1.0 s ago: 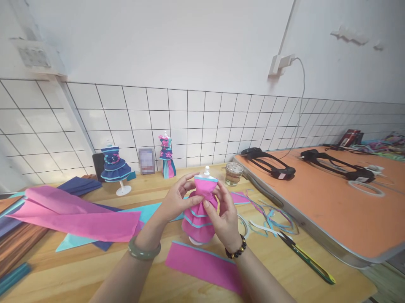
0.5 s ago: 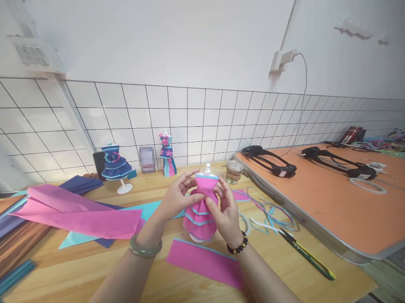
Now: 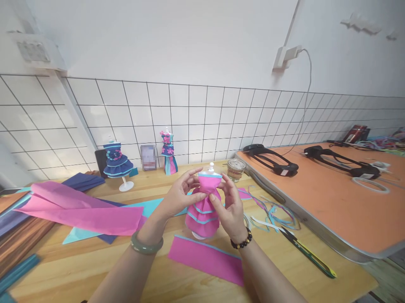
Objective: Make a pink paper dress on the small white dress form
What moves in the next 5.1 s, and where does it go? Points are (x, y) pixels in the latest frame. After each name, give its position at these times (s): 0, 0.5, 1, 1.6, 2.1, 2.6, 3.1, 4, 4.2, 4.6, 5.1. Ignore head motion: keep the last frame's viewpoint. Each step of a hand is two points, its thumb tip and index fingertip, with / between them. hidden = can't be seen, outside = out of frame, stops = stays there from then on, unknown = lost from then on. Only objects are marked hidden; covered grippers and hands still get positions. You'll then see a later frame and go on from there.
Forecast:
white dress form with pink tiered paper dress: (205, 204) (207, 202) (194, 172) (213, 185) (211, 204) (215, 199) (211, 197) stops
left hand: (207, 196)/(205, 169) (208, 194)/(203, 167) (198, 190)/(210, 185) (208, 195)/(222, 173) (209, 197)/(200, 162) (206, 185)/(205, 184) (212, 189)/(210, 177) (208, 188)/(212, 178) (209, 189)/(213, 180) (209, 188)/(214, 180) (213, 190)/(214, 176)
right hand: (212, 195)/(222, 174) (214, 194)/(224, 174) (214, 195)/(225, 175) (219, 200)/(218, 185) (212, 200)/(211, 187) (216, 186)/(219, 185) (213, 194)/(212, 186) (214, 189)/(211, 188) stops

